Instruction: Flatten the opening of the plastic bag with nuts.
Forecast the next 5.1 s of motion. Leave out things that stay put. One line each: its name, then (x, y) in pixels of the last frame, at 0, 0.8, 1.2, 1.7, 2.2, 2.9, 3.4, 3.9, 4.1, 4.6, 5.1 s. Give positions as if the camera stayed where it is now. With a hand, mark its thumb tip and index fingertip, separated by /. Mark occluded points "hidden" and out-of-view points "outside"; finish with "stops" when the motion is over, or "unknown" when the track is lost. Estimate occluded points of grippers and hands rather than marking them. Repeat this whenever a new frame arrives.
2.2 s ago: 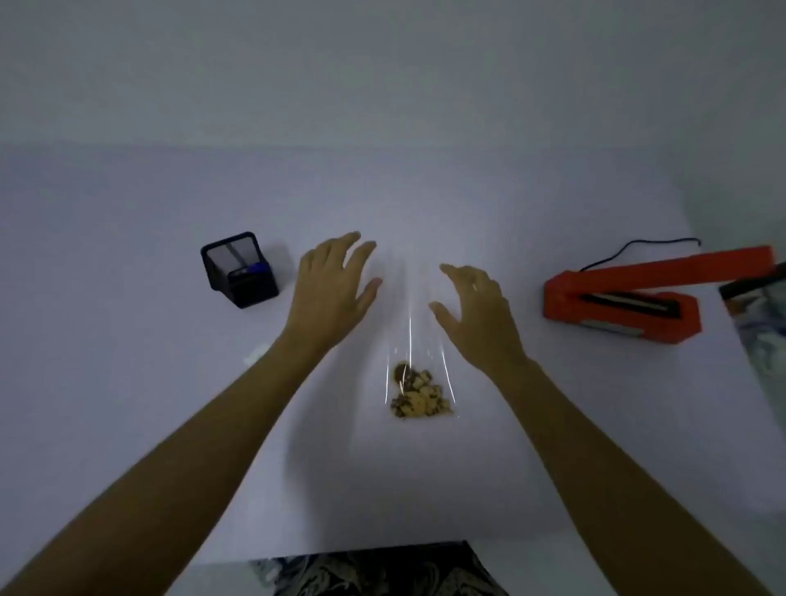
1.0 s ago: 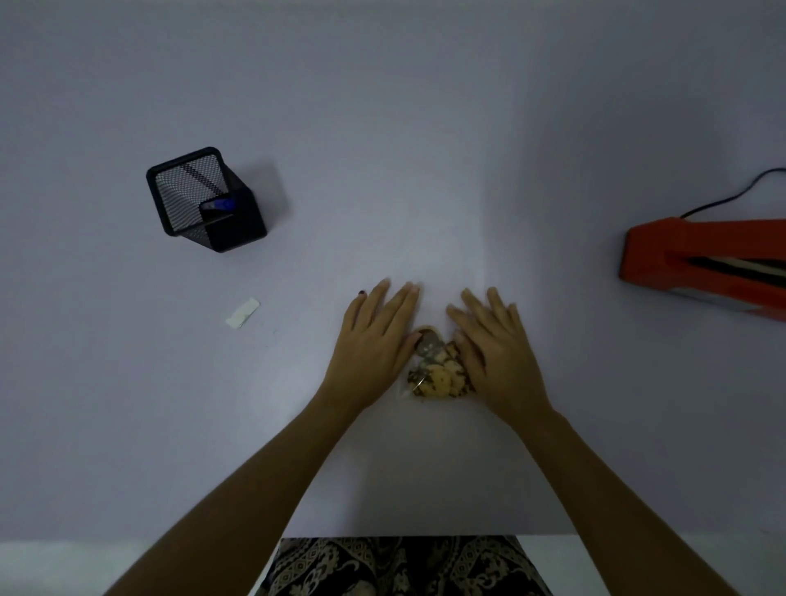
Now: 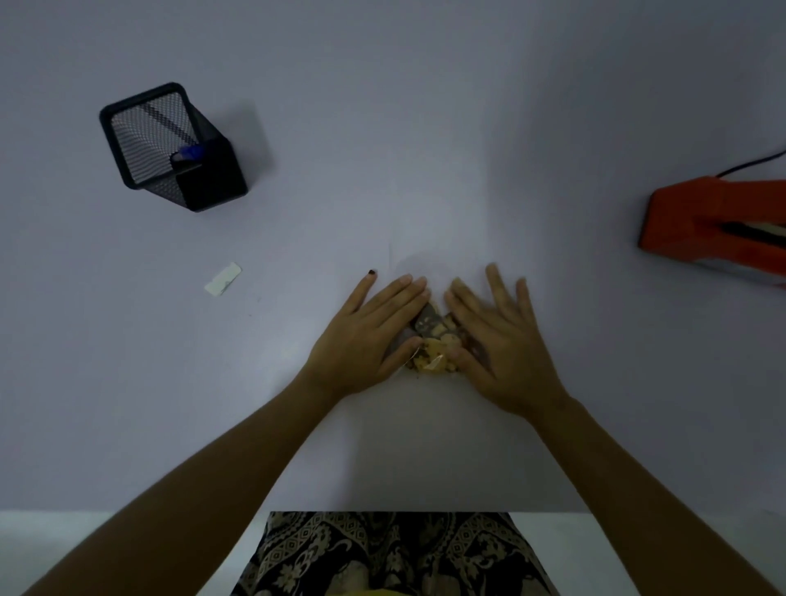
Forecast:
clear plastic bag of nuts: (438, 295) (447, 292) (445, 283) (442, 270) (437, 271) (443, 267) (444, 272) (447, 273) (446, 278) (441, 279) (447, 273)
right hand: (448, 339)/(453, 287) (482, 319)/(491, 267) (479, 264)/(463, 218) (451, 235)/(429, 187) (431, 265)/(394, 220) (429, 190)/(413, 131) (445, 200)/(429, 148) (455, 218)/(440, 167) (457, 304)/(425, 249) (476, 324)/(445, 267) (470, 253)/(463, 196)

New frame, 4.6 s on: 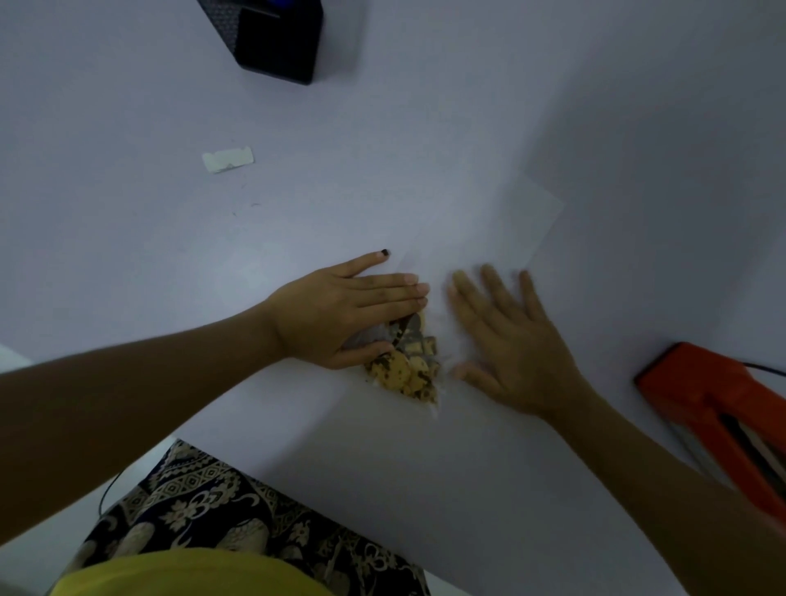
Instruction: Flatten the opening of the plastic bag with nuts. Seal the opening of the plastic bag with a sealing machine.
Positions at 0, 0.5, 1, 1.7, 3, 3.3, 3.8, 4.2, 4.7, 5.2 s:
clear plastic bag of nuts: (445, 299) (454, 298) (451, 302) (441, 300) (474, 289) (472, 295) (475, 293) (545, 414) (672, 564) (678, 562)
left hand: (394, 337)/(422, 289) (395, 338)/(422, 288) (397, 339)/(424, 292) (392, 338)/(421, 293) (405, 309)/(431, 287) (427, 291)/(428, 291) (430, 284)/(434, 226) (509, 392)/(515, 382) (670, 515)/(663, 528) (719, 502)/(693, 506)
right hand: (448, 360)/(452, 287) (486, 291)/(513, 232) (474, 316)/(502, 261) (444, 339)/(461, 291) (548, 226)/(576, 187) (523, 288)/(570, 273) (499, 308)/(499, 305) (574, 444)/(572, 428) (741, 587)/(704, 574) (745, 567)/(709, 563)

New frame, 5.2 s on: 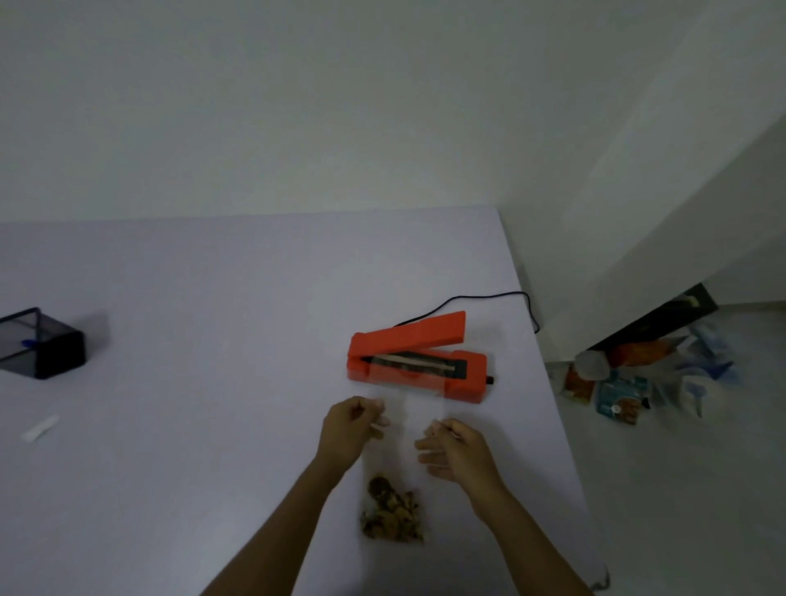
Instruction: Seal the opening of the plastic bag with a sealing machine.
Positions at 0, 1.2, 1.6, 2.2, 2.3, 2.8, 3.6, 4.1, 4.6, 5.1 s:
left hand: (379, 401)/(383, 415) (381, 392)/(387, 407) (380, 390)/(386, 405) (379, 392)/(384, 407) (378, 392)/(384, 407) (380, 391)/(381, 409) (394, 505)/(393, 481) (392, 501)/(390, 467) stops
right hand: (434, 425)/(425, 440) (477, 311)/(480, 307) (469, 317)/(466, 316) (489, 348)/(486, 347) (489, 352)/(485, 352) (482, 360)/(493, 357) (483, 359)/(483, 372) stops

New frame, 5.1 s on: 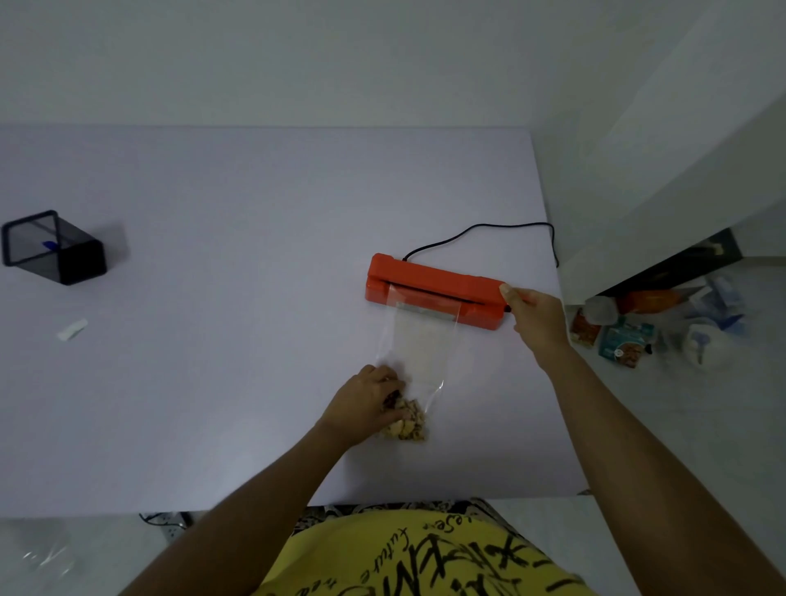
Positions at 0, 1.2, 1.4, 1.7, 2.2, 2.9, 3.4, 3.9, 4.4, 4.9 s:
clear plastic bag of nuts: (414, 364) (415, 363) (414, 363) (411, 361) (409, 358) (413, 342) (409, 328) (402, 320) (398, 315) (363, 317)
left hand: (407, 410)/(404, 381) (409, 407)/(405, 381) (408, 405)/(405, 382) (407, 401)/(404, 379) (384, 301)/(368, 260) (386, 298)/(388, 262) (388, 296)/(388, 262) (386, 296)/(386, 261) (362, 314)/(367, 298) (351, 358)/(354, 358)
right hand: (503, 283)/(501, 295) (516, 240)/(510, 236) (447, 215)/(417, 177) (363, 209)/(326, 155) (456, 344)/(457, 349) (458, 309)/(449, 313) (449, 297)/(440, 301) (443, 294)/(435, 296) (452, 306)/(444, 299) (410, 287)/(404, 277)

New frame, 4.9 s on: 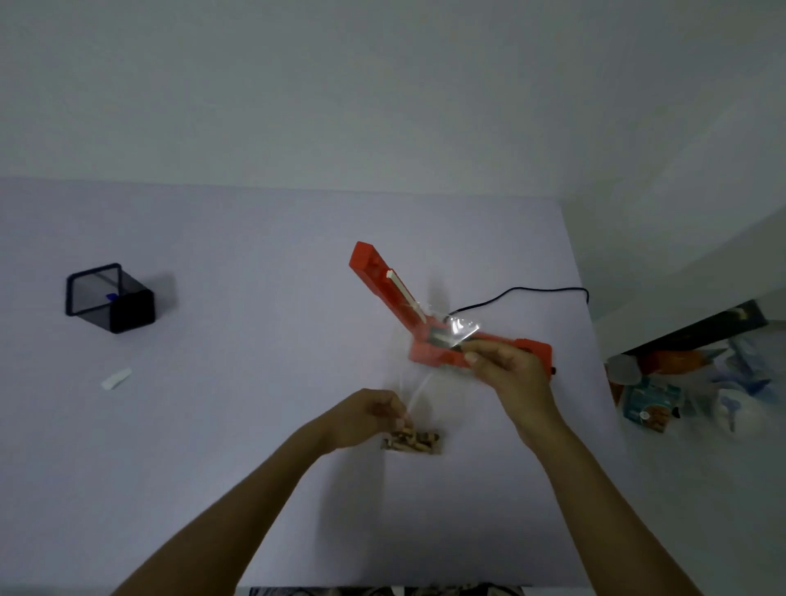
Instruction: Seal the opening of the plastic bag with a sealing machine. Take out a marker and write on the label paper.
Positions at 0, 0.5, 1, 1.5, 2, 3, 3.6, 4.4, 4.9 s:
clear plastic bag of nuts: (426, 387) (290, 398) (272, 393) (269, 381) stops
blue marker pen: (111, 297) (111, 297) (111, 297) (111, 297) (113, 297) outside outside (153, 370) (158, 411)
small blue marker cap: hidden hidden hidden hidden hidden outside outside (53, 368) (58, 362)
left hand: (400, 424)/(403, 424) (271, 423)/(270, 418) (252, 406)/(262, 376) (195, 362)/(207, 339) (93, 325)/(76, 296) outside outside (75, 368)/(72, 366) (87, 382)/(90, 373)
right hand: (468, 356)/(463, 346) (316, 351)/(316, 338) (286, 369)/(295, 351) (213, 338)/(222, 318) (101, 292)/(117, 286) outside outside (104, 359)/(113, 358) (124, 398)/(138, 383)

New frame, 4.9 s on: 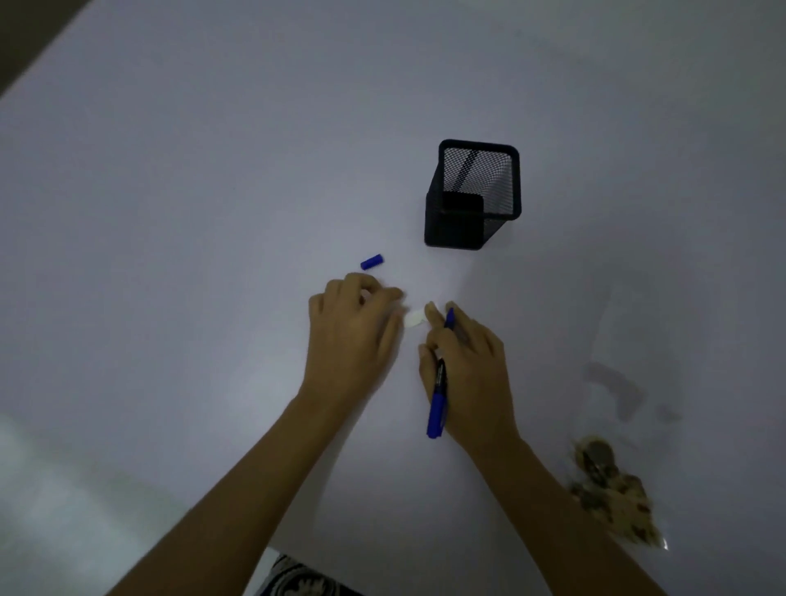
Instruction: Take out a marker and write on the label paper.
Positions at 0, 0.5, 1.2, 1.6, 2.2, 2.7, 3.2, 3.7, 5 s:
blue marker pen: (441, 375) (434, 378) (433, 380) (432, 347) (440, 347) (458, 333) (430, 340) (432, 330) (481, 318)
small white paper label: (414, 317) (419, 324) hidden hidden hidden (440, 320) (433, 321) (426, 322) hidden
left hand: (393, 308)/(390, 292) (411, 331)/(401, 319) (421, 301)/(419, 266) (431, 295)/(440, 265) (422, 302)/(440, 309) (427, 307)/(434, 313) (436, 314)/(438, 311) (417, 357)/(418, 323) (411, 351)/(421, 320)
right hand: (425, 348)/(433, 328) (422, 354)/(427, 342) (425, 355)/(429, 331) (434, 315)/(433, 338) (434, 327)/(435, 330) (450, 326)/(460, 307) (433, 342)/(435, 318) (434, 320)/(438, 318) (436, 286)/(442, 312)

